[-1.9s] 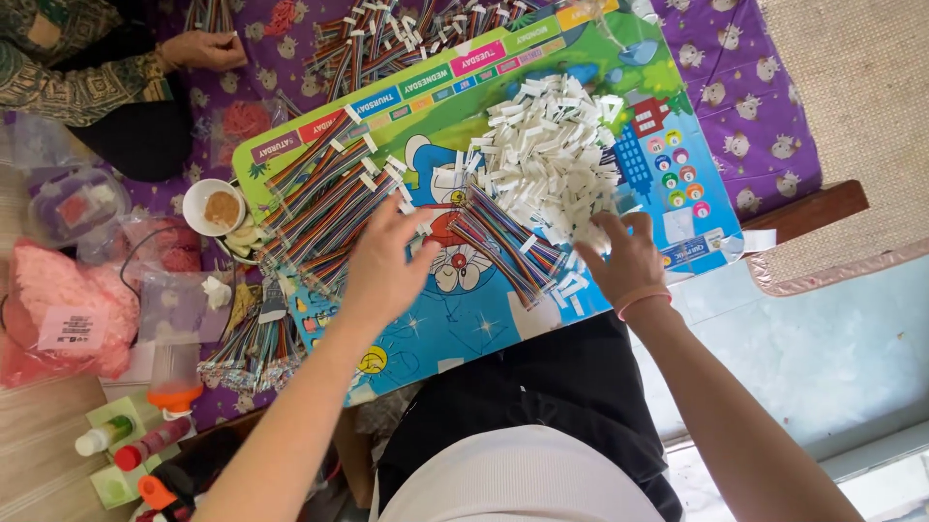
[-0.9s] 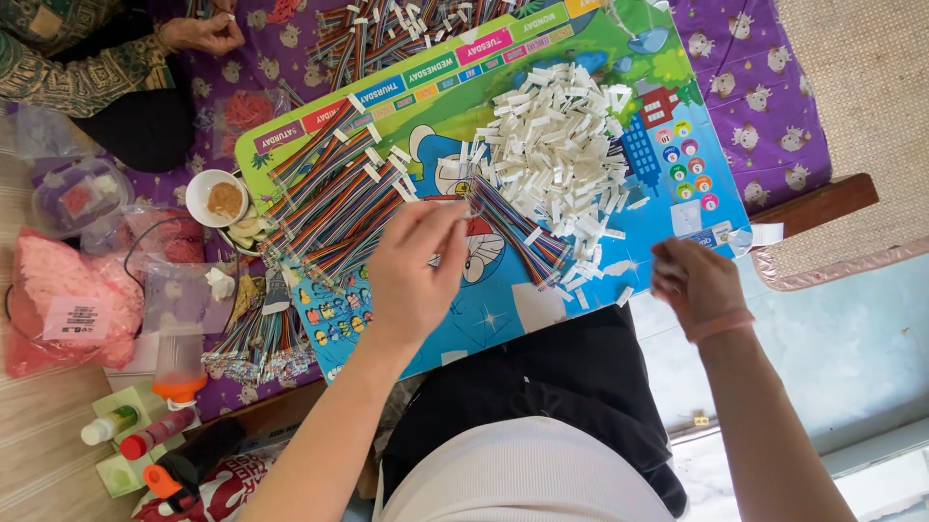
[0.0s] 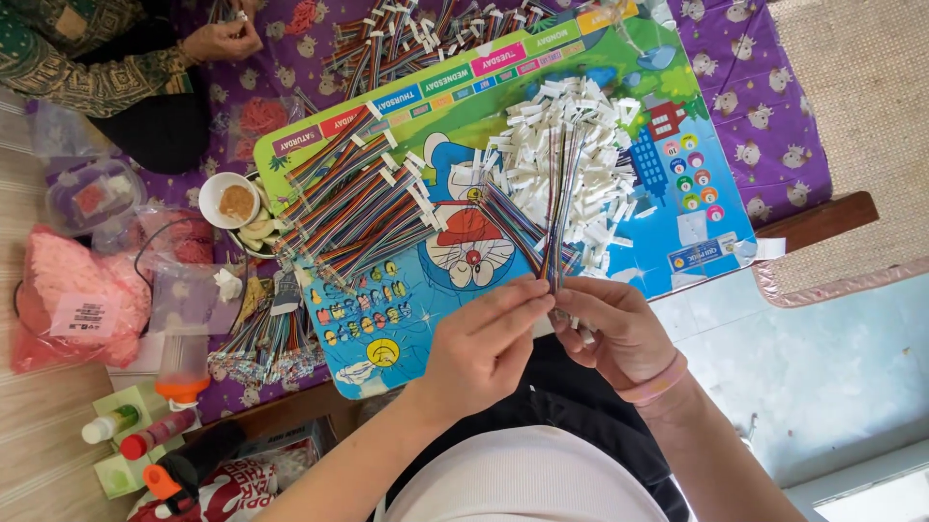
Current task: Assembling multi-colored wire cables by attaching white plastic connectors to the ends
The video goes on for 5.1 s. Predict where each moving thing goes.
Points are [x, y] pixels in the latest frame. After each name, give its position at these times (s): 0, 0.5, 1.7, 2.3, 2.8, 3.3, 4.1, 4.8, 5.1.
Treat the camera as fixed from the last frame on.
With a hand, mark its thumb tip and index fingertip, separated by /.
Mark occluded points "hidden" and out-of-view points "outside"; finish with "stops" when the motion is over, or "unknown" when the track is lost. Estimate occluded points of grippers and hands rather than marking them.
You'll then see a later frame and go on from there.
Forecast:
rainbow ribbon cable: [557, 218] [519, 251] [505, 370] [498, 373] [487, 356] [470, 368] [465, 378] [460, 365] [461, 365]
white plastic connector: hidden hidden hidden hidden hidden [551, 306] [545, 349] stops
left hand: [531, 314]/[555, 302] [547, 302]/[555, 292] [549, 316]/[553, 314] [542, 320]/[548, 315] [547, 312]/[550, 315] [537, 342]/[546, 340] [531, 369]/[538, 372] [529, 359]/[533, 368] [527, 358]/[535, 366]
right hand: [561, 298]/[542, 292] [537, 334]/[543, 342] [542, 282]/[533, 280] [557, 284]/[540, 297] [548, 285]/[542, 287] [554, 298]/[539, 291] [551, 351]/[535, 340] [560, 353]/[545, 338] [557, 353]/[545, 335]

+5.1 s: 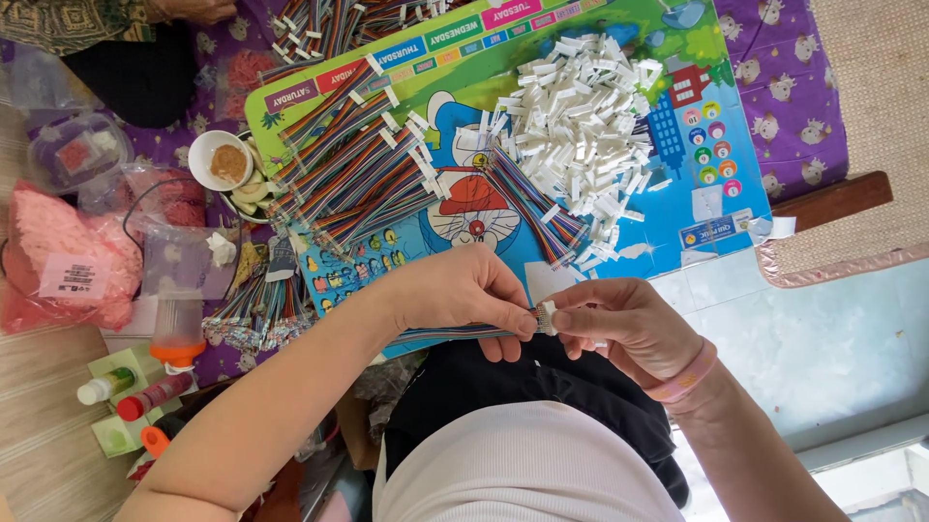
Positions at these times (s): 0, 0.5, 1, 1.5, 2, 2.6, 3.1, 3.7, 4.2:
rainbow ribbon cable: [462, 332] [466, 330] [475, 317] [462, 316] [465, 305] [361, 195] [365, 186] stops
rainbow ribbon cable: hidden hidden hidden hidden hidden [527, 210] [517, 204] [518, 210] [505, 256]
white plastic connector: [549, 316] [549, 310] [548, 309] [533, 312] [535, 298] hidden hidden hidden hidden
left hand: [529, 327]/[537, 335] [532, 323]/[538, 333] [529, 323]/[531, 340] [512, 320]/[518, 341] [517, 299]/[502, 325] [454, 200]/[444, 149] [543, 261]/[550, 253] [551, 267]/[553, 278] [493, 189]/[513, 188]
right hand: [559, 323]/[547, 305] [555, 317]/[546, 305] [544, 318]/[544, 302] [533, 327]/[529, 313] [531, 305]/[531, 291] [553, 263]/[574, 244] [540, 261]/[544, 270] [532, 302]/[543, 316] [526, 333]/[533, 345]

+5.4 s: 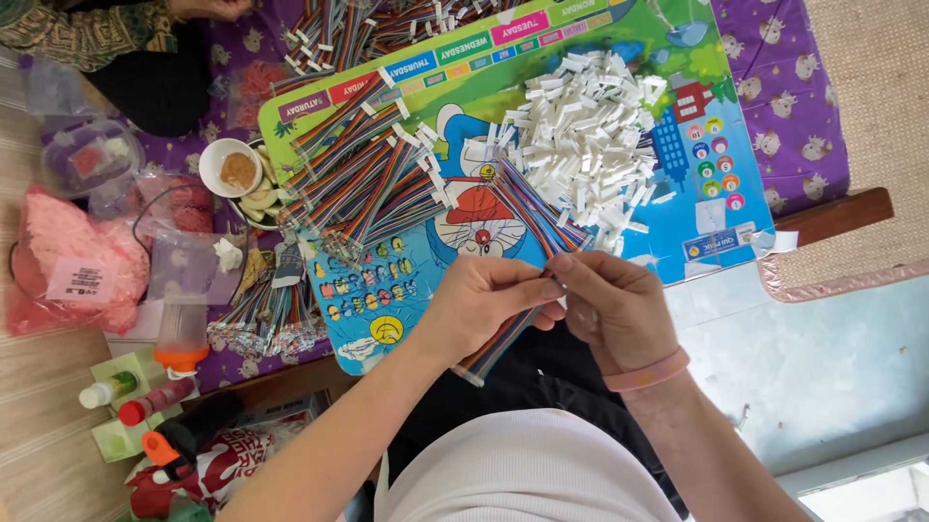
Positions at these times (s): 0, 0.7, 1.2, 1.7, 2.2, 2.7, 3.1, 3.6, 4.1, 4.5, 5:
rainbow ribbon cable: [507, 332] [489, 351] [471, 348] [472, 340] [472, 332] [471, 334] [480, 321] [484, 308] [357, 173] stops
rainbow ribbon cable: hidden hidden hidden hidden hidden hidden hidden hidden [532, 220] [536, 219] [508, 231]
white plastic connector: hidden [552, 299] [554, 323] [558, 323] [561, 318] [560, 313] [565, 308] [558, 300] [466, 218] [414, 171] [414, 171]
left hand: [554, 291]/[560, 290] [552, 340]/[561, 347] [539, 343]/[543, 351] [540, 338]/[542, 347] [537, 330]/[541, 338] [543, 326]/[546, 337] [543, 318]/[546, 337] [544, 313]/[542, 336] [449, 187]/[444, 150] [538, 271]/[536, 260] [553, 254]/[546, 264]
right hand: [559, 258]/[549, 263] [558, 293]/[549, 284] [562, 331]/[551, 317] [566, 332]/[551, 313] [563, 326]/[551, 311] [558, 325]/[558, 307] [558, 314]/[558, 298] [549, 310]/[551, 296] [551, 274]/[570, 258] [561, 263]/[565, 269] [544, 302]/[538, 301]

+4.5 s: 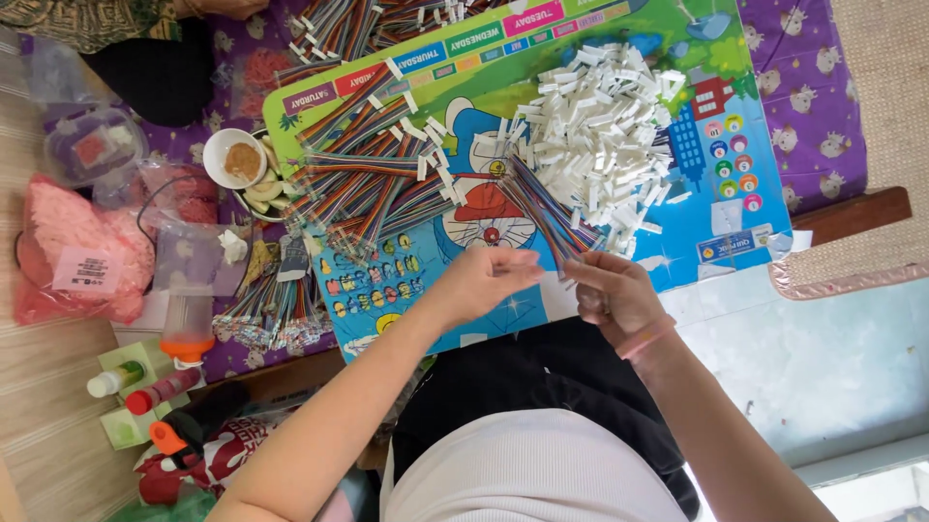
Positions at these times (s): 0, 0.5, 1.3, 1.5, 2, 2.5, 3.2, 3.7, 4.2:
rainbow ribbon cable: [540, 218] [513, 232] [521, 333] [520, 345] [517, 333] [517, 344] [521, 348] [519, 350] [499, 316]
left hand: [543, 273]/[540, 260] [559, 258]/[552, 268] [559, 286]/[556, 298] [562, 304]/[565, 305] [552, 288]/[556, 301] [561, 302]/[566, 299] [566, 303]/[570, 300] [563, 307]/[568, 304] [547, 274]/[553, 278]
right hand: [566, 263]/[569, 269] [548, 304]/[542, 303] [559, 250]/[551, 258] [559, 254]/[548, 262] [563, 258]/[556, 259] [567, 261]/[555, 265] [561, 261]/[553, 265] [555, 266]/[553, 266] [595, 270]/[561, 249]

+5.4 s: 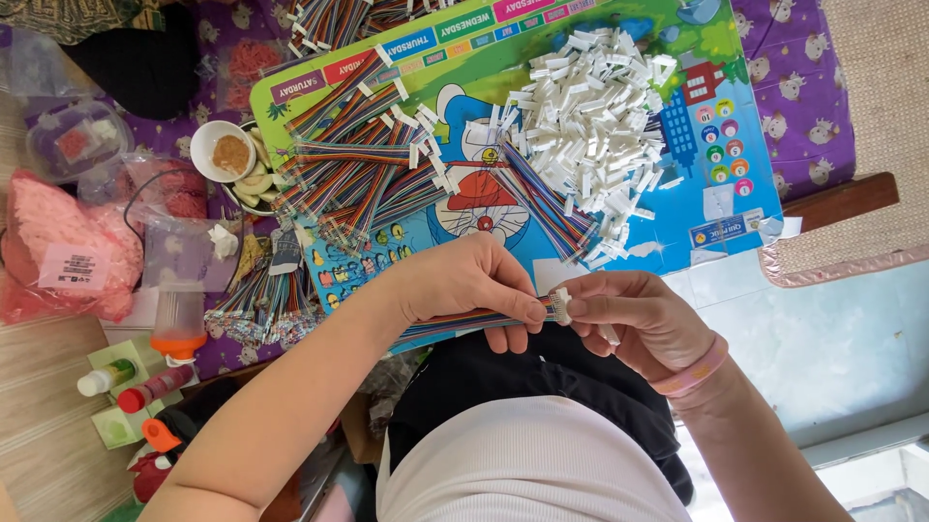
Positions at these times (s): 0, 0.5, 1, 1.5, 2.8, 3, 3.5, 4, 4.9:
rainbow ribbon cable: [467, 319] [467, 316] [466, 315] [469, 319] [479, 324] [486, 306] [462, 291] [360, 169] [360, 169]
rainbow ribbon cable: hidden hidden hidden hidden hidden hidden hidden [542, 199] [568, 212]
white plastic connector: [562, 304] [564, 305] [564, 307] [562, 306] [557, 310] [562, 294] [537, 278] hidden hidden
left hand: [543, 317]/[543, 326] [542, 315]/[544, 326] [544, 313]/[547, 325] [542, 318]/[547, 327] [538, 323]/[538, 342] [545, 304]/[543, 328] [524, 290]/[516, 309] [502, 227]/[504, 204] [567, 258]/[573, 252]
right hand: [575, 314]/[560, 295] [576, 315]/[562, 298] [574, 316]/[560, 299] [567, 314]/[558, 299] [553, 320]/[551, 303] [557, 306]/[559, 290] [547, 296]/[547, 287] [575, 238]/[591, 238] [572, 278]/[568, 297]

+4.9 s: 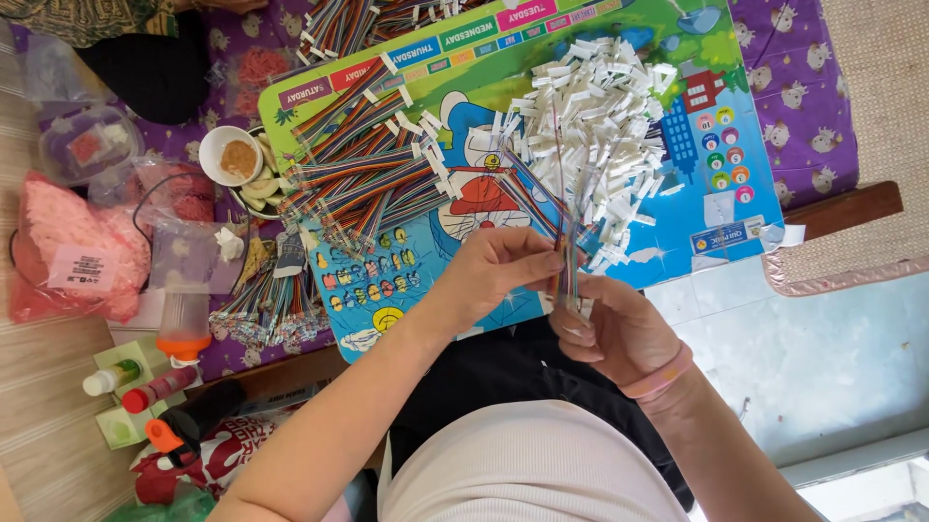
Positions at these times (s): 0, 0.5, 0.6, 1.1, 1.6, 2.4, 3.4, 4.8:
rainbow ribbon cable: [566, 218] [574, 213] [562, 227] [520, 256] [515, 321] [500, 320] [483, 344] [470, 328]
white plastic connector: hidden hidden hidden hidden hidden hidden [553, 299] [564, 316]
left hand: [565, 262]/[572, 257] [578, 281]/[586, 275] [569, 274]/[575, 273] [518, 186]/[531, 190] [565, 273]/[569, 275] [553, 279]/[560, 277] [543, 327]/[549, 331] [543, 325]/[547, 332]
right hand: [570, 282]/[566, 301] [563, 305]/[564, 323] [554, 303]/[560, 326] [544, 330]/[542, 338] [561, 235]/[554, 244] [560, 240]/[548, 259] [561, 306]/[543, 287] [572, 321]/[556, 307]

